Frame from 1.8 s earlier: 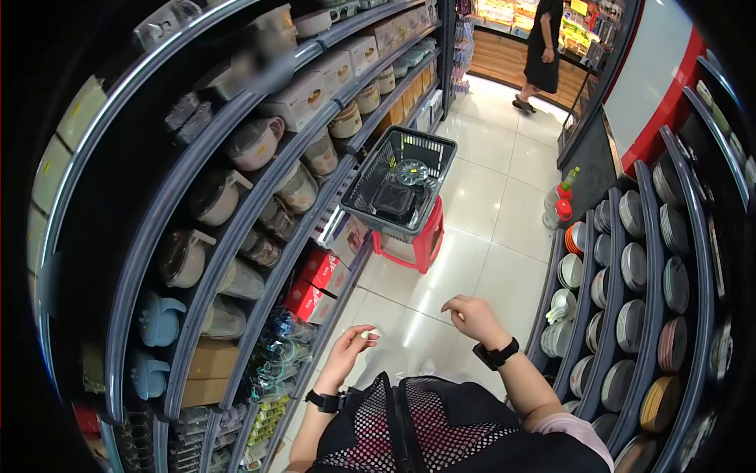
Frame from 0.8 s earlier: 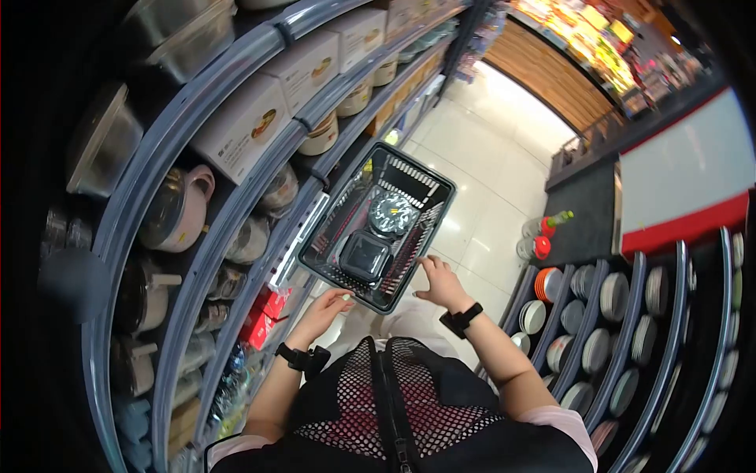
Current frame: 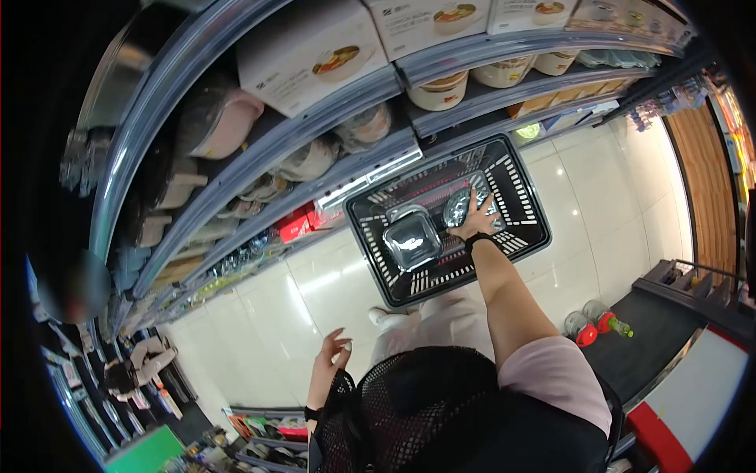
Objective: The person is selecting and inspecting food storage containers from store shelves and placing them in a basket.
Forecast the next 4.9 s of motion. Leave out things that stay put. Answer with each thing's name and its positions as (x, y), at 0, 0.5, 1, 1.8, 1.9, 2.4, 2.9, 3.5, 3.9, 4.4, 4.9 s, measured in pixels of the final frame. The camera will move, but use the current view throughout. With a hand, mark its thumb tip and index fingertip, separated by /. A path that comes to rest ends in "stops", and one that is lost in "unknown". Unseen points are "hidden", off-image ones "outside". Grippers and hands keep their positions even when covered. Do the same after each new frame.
round dark green plastic-wrapped container: (468, 208) (473, 218) (290, 386) (268, 454) (266, 453) (230, 440) (167, 375) (76, 286) (76, 267) (81, 261) (82, 256)
left hand: (348, 345)/(341, 328) (326, 345)/(325, 328) (285, 400)/(259, 372) (269, 468)/(265, 448) (269, 467)/(263, 449) (232, 458)/(232, 435) (171, 404)/(173, 381) (146, 347)/(153, 336) (145, 343)/(149, 334) (143, 328)/(149, 321) (140, 329)/(145, 323)
right hand: (449, 230)/(475, 186) (474, 223)/(510, 200) (315, 418)/(258, 397) (283, 465)/(261, 472) (279, 464)/(259, 470) (231, 443)/(213, 450) (175, 389)/(155, 385) (89, 318)/(68, 316) (83, 294)/(65, 293) (85, 290)/(66, 288) (83, 289)/(68, 283)

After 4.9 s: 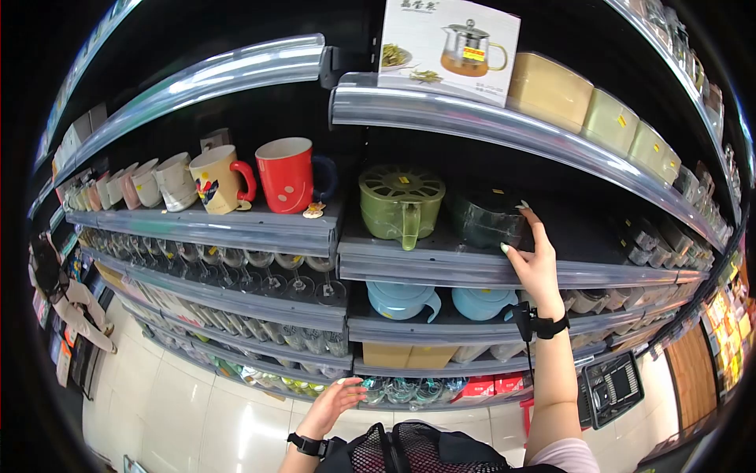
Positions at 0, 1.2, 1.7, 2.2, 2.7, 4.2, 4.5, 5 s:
left hand: (340, 378)/(360, 378) (436, 371)/(440, 381) (514, 390)/(516, 401) (611, 414)/(606, 422) (632, 436)/(626, 443) (640, 416)/(635, 422) (629, 413)/(624, 419) (616, 389)/(612, 396)
right hand: (507, 244)/(523, 205) (549, 393)/(557, 380) (555, 448)/(560, 440) outside outside outside (605, 472)/(605, 470) (630, 411)/(632, 408)

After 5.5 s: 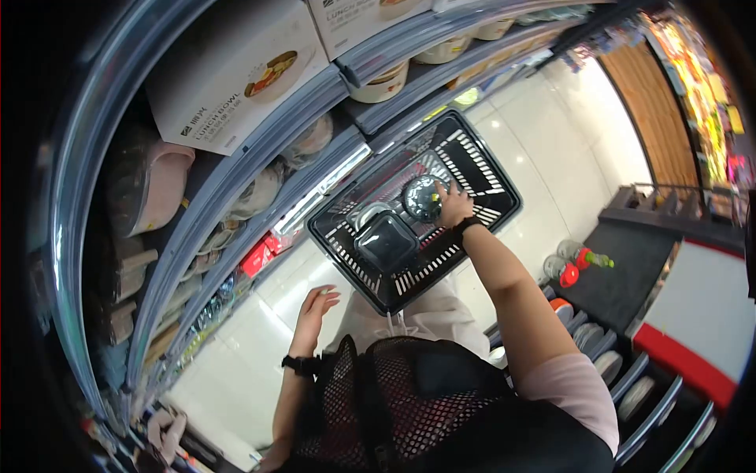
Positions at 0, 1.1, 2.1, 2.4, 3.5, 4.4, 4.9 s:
round dark green plastic-wrapped container: (423, 197) (428, 180) (361, 460) outside (326, 472) (205, 453) hidden
left hand: (324, 291)/(334, 286) (403, 389)/(401, 379) outside/(348, 458) outside/(368, 472) outside/(327, 466) outside/(219, 456) (162, 455)/(158, 435)
right hand: (436, 225)/(438, 179) (424, 203)/(430, 151) outside outside outside (217, 466)/outside unknown

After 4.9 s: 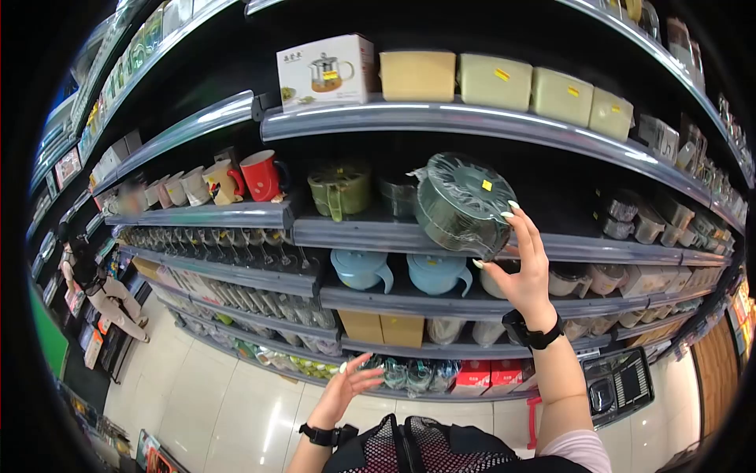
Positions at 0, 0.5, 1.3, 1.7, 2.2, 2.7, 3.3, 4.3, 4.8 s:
round dark green plastic-wrapped container: (465, 205) (415, 157) (406, 154) stops
left hand: (341, 355)/(369, 346) (318, 342)/(339, 341) (299, 352)/(315, 353) (309, 354)/(324, 355) (308, 355)/(321, 356) (302, 358)/(314, 359) (320, 358)/(332, 358) (323, 353)/(335, 354) (400, 334)/(405, 326)
right hand: (482, 259)/(505, 209) (428, 190)/(438, 139) (455, 226)/(466, 205) (449, 223)/(460, 217) (448, 222)/(459, 216) (448, 224)/(458, 215) (450, 225)/(460, 214) (450, 227)/(459, 215) (486, 316)/(495, 296)

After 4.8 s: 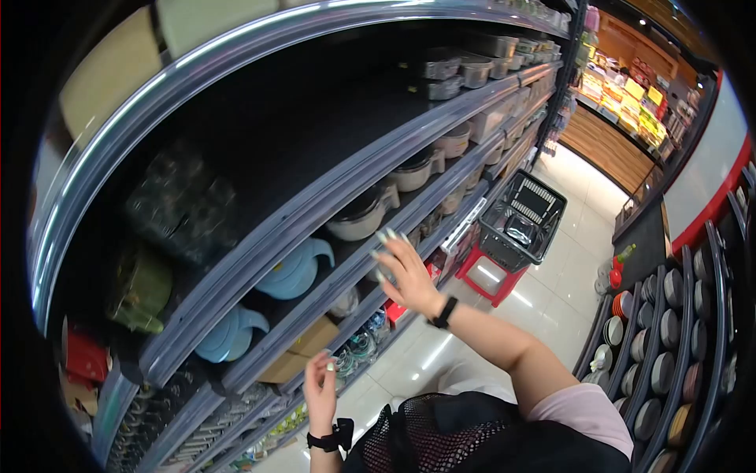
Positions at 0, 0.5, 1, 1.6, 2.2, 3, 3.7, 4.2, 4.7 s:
left hand: (327, 361)/(322, 349) (413, 144)/(409, 116) (395, 126)/(379, 105) (395, 126)/(377, 114) (392, 128)/(374, 116) (389, 131)/(368, 121) (365, 135)/(341, 133) (382, 130)/(356, 128) (378, 131)/(351, 131)
right hand: (382, 274)/(375, 250) (545, 383)/(549, 386) (546, 350)/(546, 351) (537, 396)/(536, 401) (544, 373)/(545, 378) (541, 363)/(541, 366) (540, 243)/(545, 230) (522, 247)/(523, 217) (522, 247)/(523, 216)

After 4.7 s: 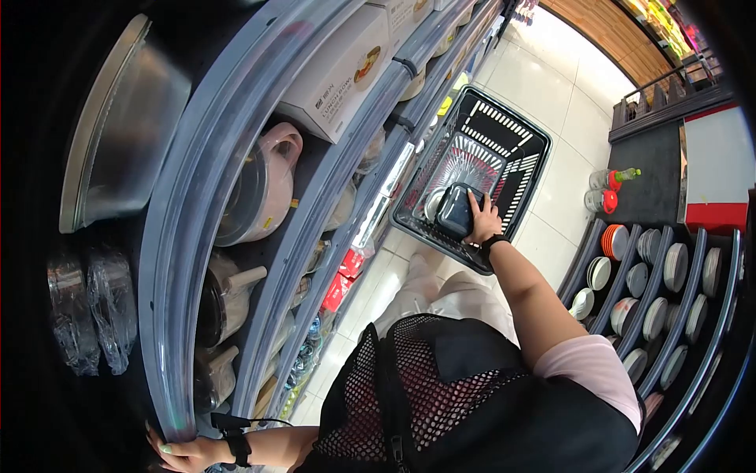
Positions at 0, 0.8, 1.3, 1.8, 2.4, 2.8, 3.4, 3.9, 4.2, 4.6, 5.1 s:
square glass container with black lid and purple label: (461, 209) (460, 209) (460, 201) (500, 203) (495, 323) (425, 415) (308, 454) outside outside (158, 462) (158, 459)
left hand: (161, 444)/(146, 423) (162, 447)/(149, 428) (161, 447)/(148, 427) (158, 438)/(144, 422) (456, 452)/(353, 397) (440, 456)/(383, 448) outside/(276, 456) outside/(286, 471) outside/(277, 470) (283, 470)/(271, 462) (285, 471)/(275, 463)
right hand: (468, 242)/(471, 187) (463, 241)/(471, 187) (462, 231)/(478, 180) (526, 211)/(498, 210) (543, 332)/(483, 320) (482, 408)/(423, 389) outside outside outside (171, 470)/outside (171, 470)/outside

